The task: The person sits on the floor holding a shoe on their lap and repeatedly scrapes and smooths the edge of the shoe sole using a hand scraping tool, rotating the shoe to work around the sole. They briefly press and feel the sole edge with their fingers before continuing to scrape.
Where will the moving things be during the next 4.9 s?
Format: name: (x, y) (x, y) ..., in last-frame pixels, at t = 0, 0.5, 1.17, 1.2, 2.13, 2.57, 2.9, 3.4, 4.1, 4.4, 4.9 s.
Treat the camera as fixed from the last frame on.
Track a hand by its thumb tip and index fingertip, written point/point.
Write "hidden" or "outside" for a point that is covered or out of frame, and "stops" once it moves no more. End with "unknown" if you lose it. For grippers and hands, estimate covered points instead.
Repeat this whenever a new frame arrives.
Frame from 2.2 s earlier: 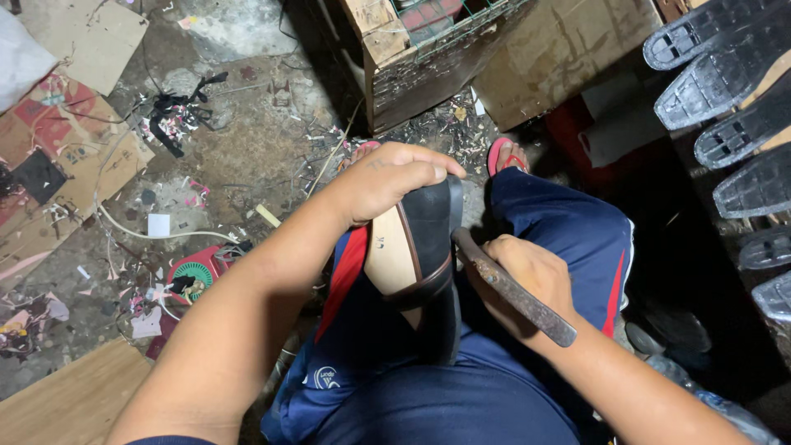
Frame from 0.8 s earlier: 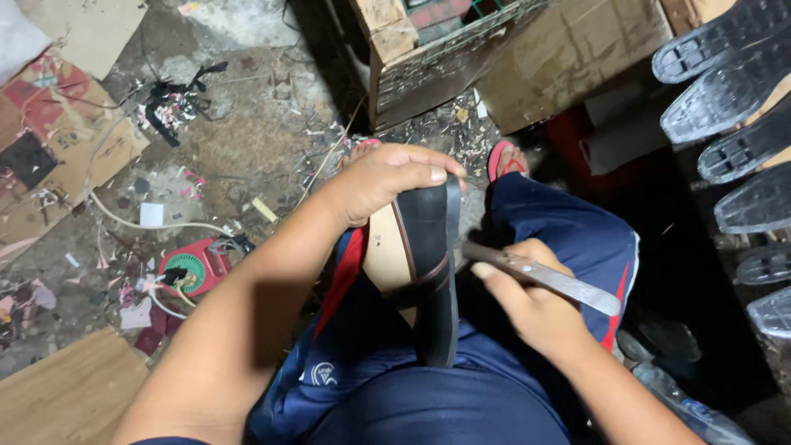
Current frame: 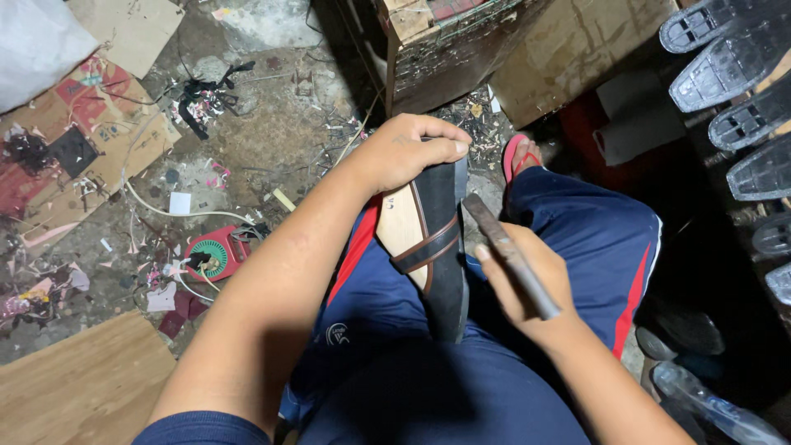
metal cobbler's hammer with wooden handle: (510, 256) (474, 219) (473, 229) (473, 235) (472, 242) (470, 235) (501, 200) (499, 247) (480, 257) (513, 250) (487, 197)
left hand: (465, 150)/(472, 143) (465, 134)/(477, 141) (464, 136)/(474, 145) (463, 136)/(473, 145) (461, 139)/(473, 147) (458, 139)/(471, 146) (456, 139)/(468, 141) (446, 175)/(448, 140) (444, 151)/(451, 146) (444, 152)/(452, 146) (439, 139)/(440, 143)
right hand: (482, 253)/(489, 231) (451, 217)/(466, 202) (447, 237)/(464, 226) (446, 245)/(463, 234) (444, 250)/(461, 240) (442, 242)/(459, 234) (466, 194)/(480, 186) (470, 248)/(475, 233) (452, 255)/(468, 246) (481, 249)/(492, 239) (447, 195)/(476, 177)

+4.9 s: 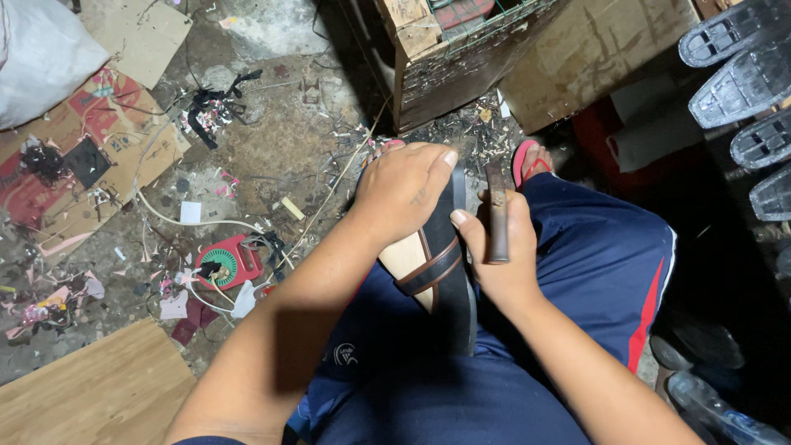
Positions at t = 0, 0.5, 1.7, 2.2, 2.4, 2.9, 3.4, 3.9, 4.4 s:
black shoe with brown trim: (435, 258) (434, 257) (437, 260) (437, 261) (438, 260) (440, 258) (427, 257) (436, 276) (458, 292)
metal cobbler's hammer with wooden handle: (497, 213) (529, 151) (542, 240) (511, 288) (509, 290) (506, 289) (584, 324) (566, 342) hidden
left hand: (448, 155)/(449, 157) (454, 168)/(451, 155) (452, 181)/(455, 159) (457, 184)/(455, 160) (460, 182)/(458, 162) (463, 182)/(463, 162) (429, 196)/(443, 159) (455, 250)/(461, 176) (487, 282)/(500, 199)
right hand: (456, 211)/(486, 191) (485, 136)/(490, 127) (499, 247)/(508, 254) (493, 282)/(504, 268) (508, 279)/(506, 262) (498, 272)/(504, 263) (575, 325)/(585, 308) (549, 371)/(576, 344) (517, 247)/(528, 214)

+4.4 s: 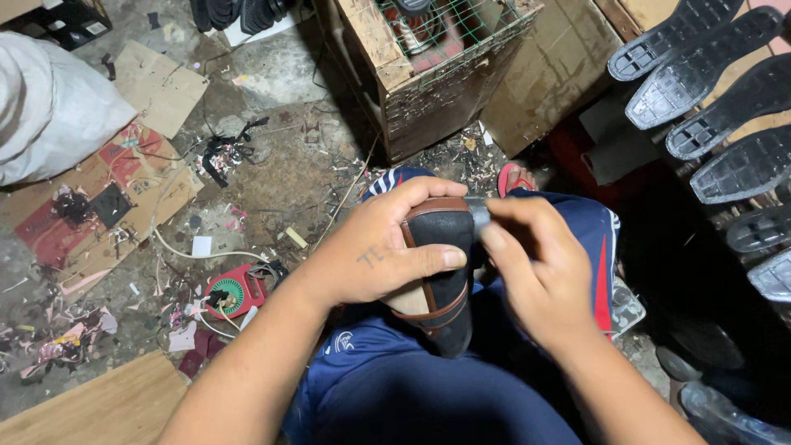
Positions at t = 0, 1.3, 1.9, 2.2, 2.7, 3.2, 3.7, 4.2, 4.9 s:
black shoe with brown trim: (436, 279) (408, 240) (482, 289) (482, 292) (474, 296) (477, 291) (475, 296) (486, 283) (506, 280)
metal cobbler's hammer with wooden handle: hidden (553, 341) (640, 385) (625, 355) (605, 345) (598, 333) (573, 351) (596, 349) hidden
left hand: (456, 262)/(465, 196) (414, 196)/(418, 147) (560, 272)/(568, 261) (554, 274)/(563, 263) (552, 266)/(550, 268) (555, 258)/(558, 264) (559, 264)/(557, 267) (547, 263)/(561, 237) (493, 190)/(502, 151)
right hand: (485, 238)/(493, 211) (545, 381)/(579, 343) (596, 365)/(609, 364) (579, 330)/(596, 342) (560, 320)/(573, 334) (554, 312)/(571, 330) (537, 323)/(566, 343) (567, 334)/(580, 344) (586, 333)/(588, 310)

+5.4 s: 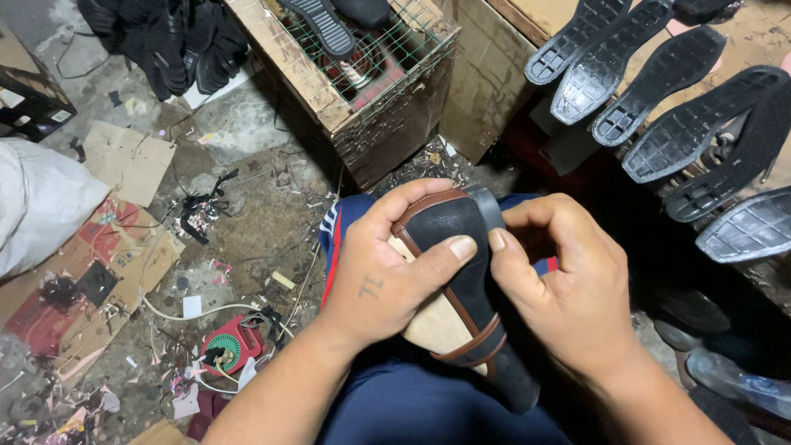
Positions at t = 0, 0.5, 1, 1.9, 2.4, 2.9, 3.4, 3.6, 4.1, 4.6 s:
black shoe with brown trim: (460, 292) (445, 289) (444, 284) (438, 286) (444, 295) (438, 290) (413, 274) (406, 280) (419, 314) (418, 322)
left hand: (463, 252)/(454, 194) (448, 248)/(442, 195) (433, 244)/(432, 197) (423, 243)/(419, 199) (435, 248)/(427, 202) (418, 239)/(413, 196) (431, 314)/(400, 221) (426, 324)/(399, 231) (439, 352)/(422, 268) (447, 354)/(428, 281)
right hand: (497, 237)/(510, 222) (478, 303)/(484, 246) (482, 320)/(478, 271) (471, 323)/(478, 292) (478, 260)/(496, 248) (487, 294)/(478, 258) (484, 304)/(475, 263) (470, 304)/(456, 274) (461, 319)/(452, 266) (458, 300)/(455, 279)

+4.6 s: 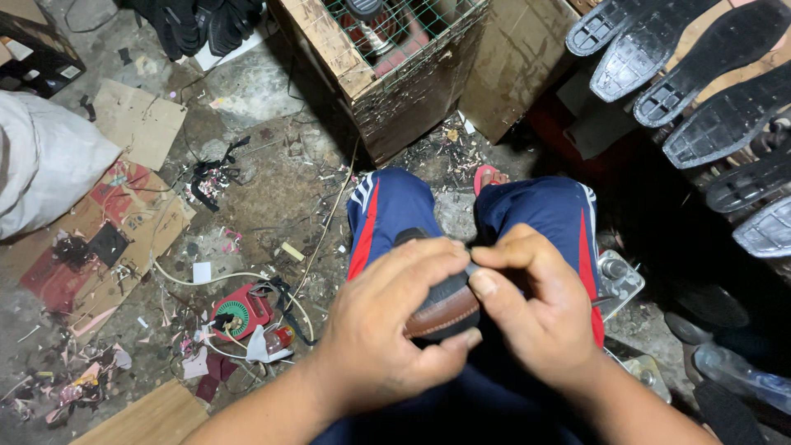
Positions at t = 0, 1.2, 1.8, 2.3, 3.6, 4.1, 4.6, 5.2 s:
black shoe with brown trim: (441, 302) (409, 251) (424, 271) (420, 282) (437, 269) (439, 275) (426, 259) (436, 252)
metal cobbler's hammer with wooden handle: hidden (607, 330) (542, 350) (578, 314) (555, 328) (599, 323) (586, 334) (565, 328)
left hand: (471, 335)/(458, 260) (434, 283)/(416, 205) (464, 299)/(438, 224) (464, 304)/(441, 235) (453, 290)/(465, 232) (463, 304)/(458, 244) (466, 308)/(478, 252) (455, 286)/(450, 223)
right hand: (482, 281)/(480, 259) (586, 345)/(593, 310) (495, 335)/(515, 312) (502, 309)/(511, 294) (517, 334)/(545, 317) (519, 324)/(559, 316) (522, 327)/(564, 317) (497, 310)/(549, 308)

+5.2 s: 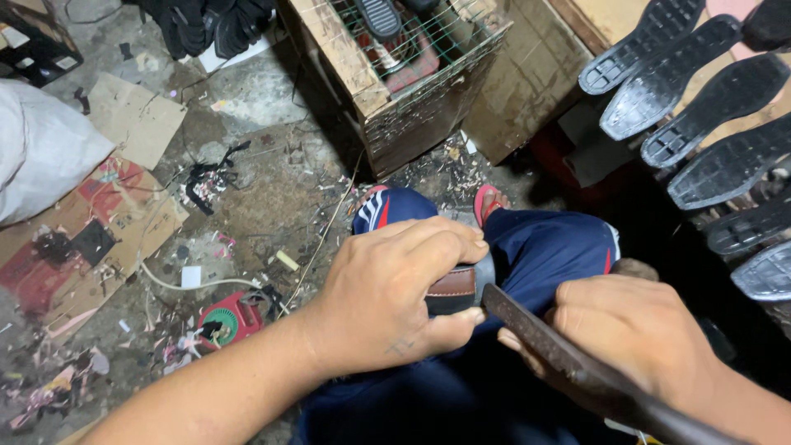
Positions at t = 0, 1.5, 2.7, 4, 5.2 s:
black shoe with brown trim: (455, 284) (458, 307) (419, 293) (458, 300) (430, 271)
metal cobbler's hammer with wooden handle: (578, 367) (576, 295) (575, 312) (539, 310) (577, 363)
left hand: (471, 319)/(471, 256) (437, 247)/(444, 201) (449, 343)/(441, 228) (478, 315)/(473, 252) (448, 306)/(453, 222)
right hand: (510, 344)/(563, 346) (533, 295)/(521, 278) (522, 306)/(520, 276) (491, 283)/(502, 288) (518, 352)/(526, 336)

